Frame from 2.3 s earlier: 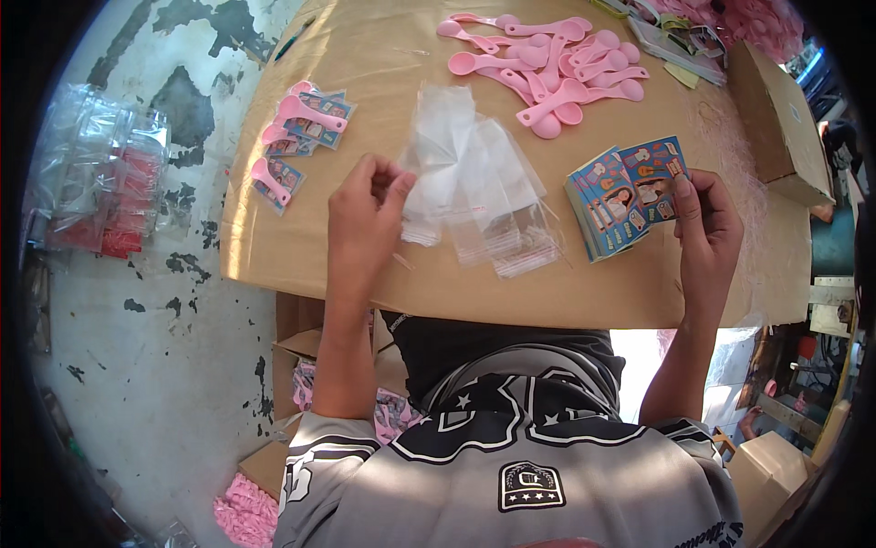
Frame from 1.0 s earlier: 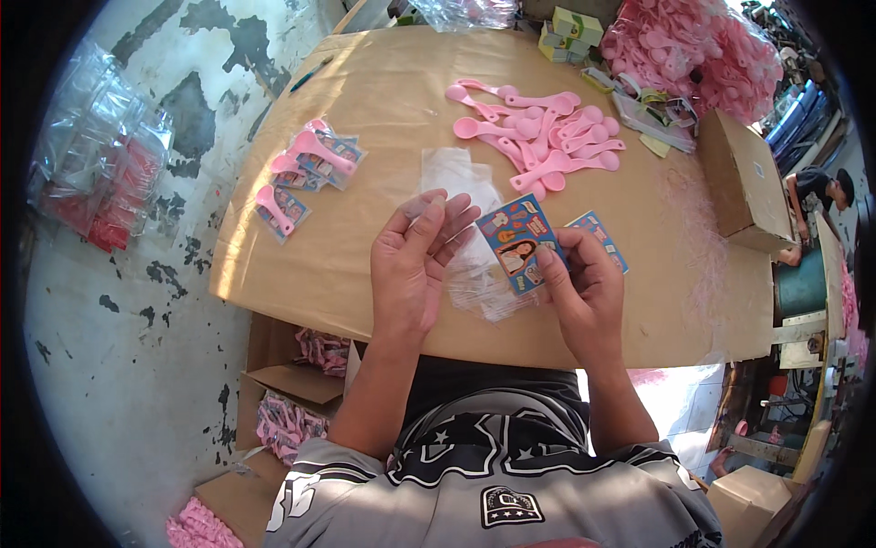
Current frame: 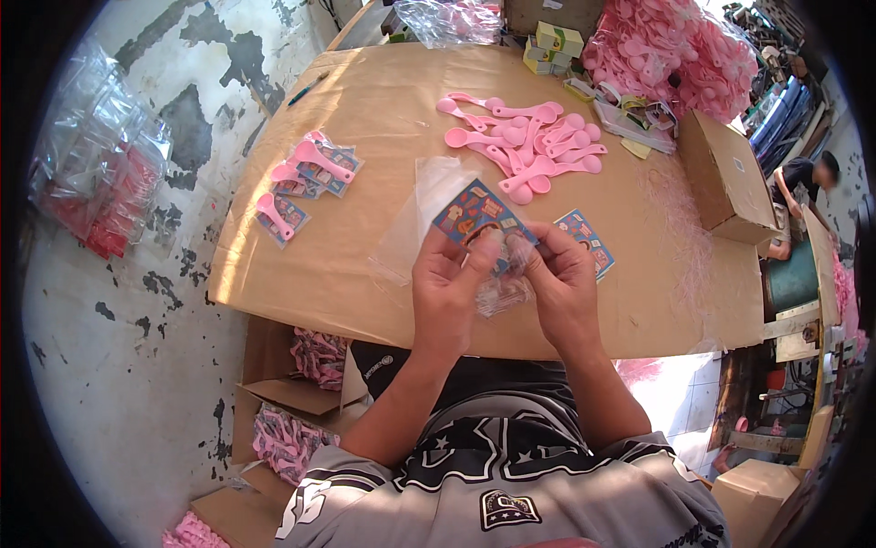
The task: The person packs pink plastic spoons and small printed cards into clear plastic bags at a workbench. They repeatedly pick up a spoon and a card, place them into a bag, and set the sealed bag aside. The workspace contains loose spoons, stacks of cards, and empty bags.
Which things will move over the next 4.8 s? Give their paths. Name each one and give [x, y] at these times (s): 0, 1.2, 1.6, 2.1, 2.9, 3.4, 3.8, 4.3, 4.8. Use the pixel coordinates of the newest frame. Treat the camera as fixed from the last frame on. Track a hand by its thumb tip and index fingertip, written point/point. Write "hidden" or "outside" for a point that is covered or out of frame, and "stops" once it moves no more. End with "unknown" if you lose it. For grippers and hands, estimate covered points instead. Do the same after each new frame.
blue printed card: [485, 226] [390, 246] [368, 244] [398, 237] [446, 247] [511, 261] [486, 282] [501, 291] [487, 282]
clear plastic bag: [493, 244] [405, 251] [387, 246] [421, 250] [448, 250] [506, 257] [488, 271] [504, 268] [489, 272]
pink plastic spoon: [527, 173] [520, 176] [536, 169] [431, 248] [436, 237] [527, 223] hidden hidden hidden
left hand: [486, 240]/[477, 204] [357, 211]/[374, 199] [312, 231]/[337, 203] [342, 220]/[379, 188] [422, 205]/[463, 187] [454, 222]/[478, 197] [501, 248]/[491, 205] [517, 284]/[510, 216] [492, 250]/[489, 221]
right hand: [515, 240]/[508, 227] [532, 189]/[514, 170] [560, 173]/[560, 156] [502, 266]/[506, 257] [538, 292]/[528, 269] [516, 266]/[528, 204] [538, 242]/[553, 199] [527, 230]/[527, 210] [596, 235]/[590, 232]

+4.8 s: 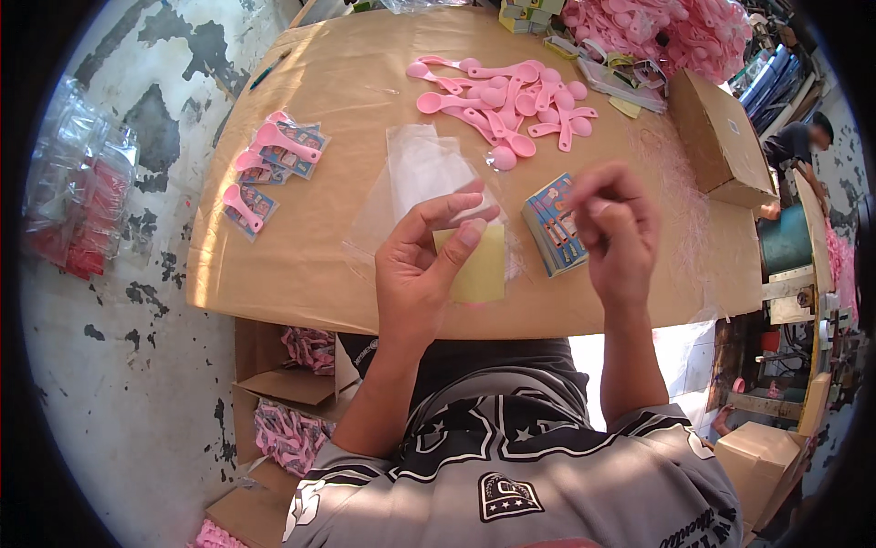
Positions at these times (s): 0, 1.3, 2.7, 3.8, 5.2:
blue printed card: [472, 263] [484, 250] [250, 208] stops
clear plastic bag: [474, 251] [478, 248] [247, 208] stops
pink plastic spoon: hidden [480, 228] [243, 204] stops
clear plastic bag: [441, 185] [441, 185] [444, 225] [447, 214] [489, 227]
blue printed card: [558, 221] [558, 221] [558, 221] [511, 237] [473, 217]
left hand: [476, 224]/[471, 191] [475, 251]/[456, 190] [442, 250]/[462, 258] [443, 212]/[447, 171] [503, 235]/[501, 193]
right hand: [592, 203]/[585, 199] [511, 241]/[517, 188] [469, 309]/[457, 300] [535, 239]/[525, 238] [518, 240]/[522, 227]

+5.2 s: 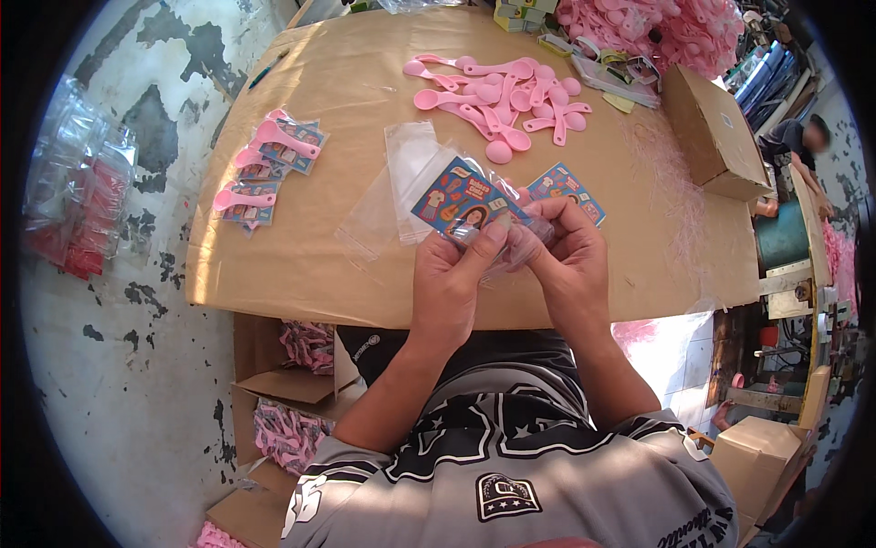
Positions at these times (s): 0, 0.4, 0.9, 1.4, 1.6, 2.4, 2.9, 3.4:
clear plastic bag: [486, 219] [466, 239] [450, 241] [378, 247] [387, 248] [388, 231] [446, 240] [428, 238]
blue printed card: [469, 207] [453, 230] [434, 230] [364, 243] [373, 244] [372, 223] [434, 230] [422, 230]
pink plastic spoon: [560, 116] [560, 116] [560, 116] [560, 116] [564, 111] [462, 260] [419, 218] [414, 221]
left hand: [500, 225]/[498, 186] [437, 204]/[414, 143] [425, 198]/[424, 149] [329, 206]/[346, 186] [336, 207]/[354, 187] [324, 198]/[345, 171] [391, 194]/[425, 170] [390, 192]/[425, 175]
right hand: [514, 230]/[518, 219] [490, 243]/[490, 239] [468, 250]/[498, 240] [550, 136]/[558, 126] [554, 131]/[572, 118] [507, 281]/[493, 258] [473, 259]/[490, 233] [472, 286]/[464, 242]

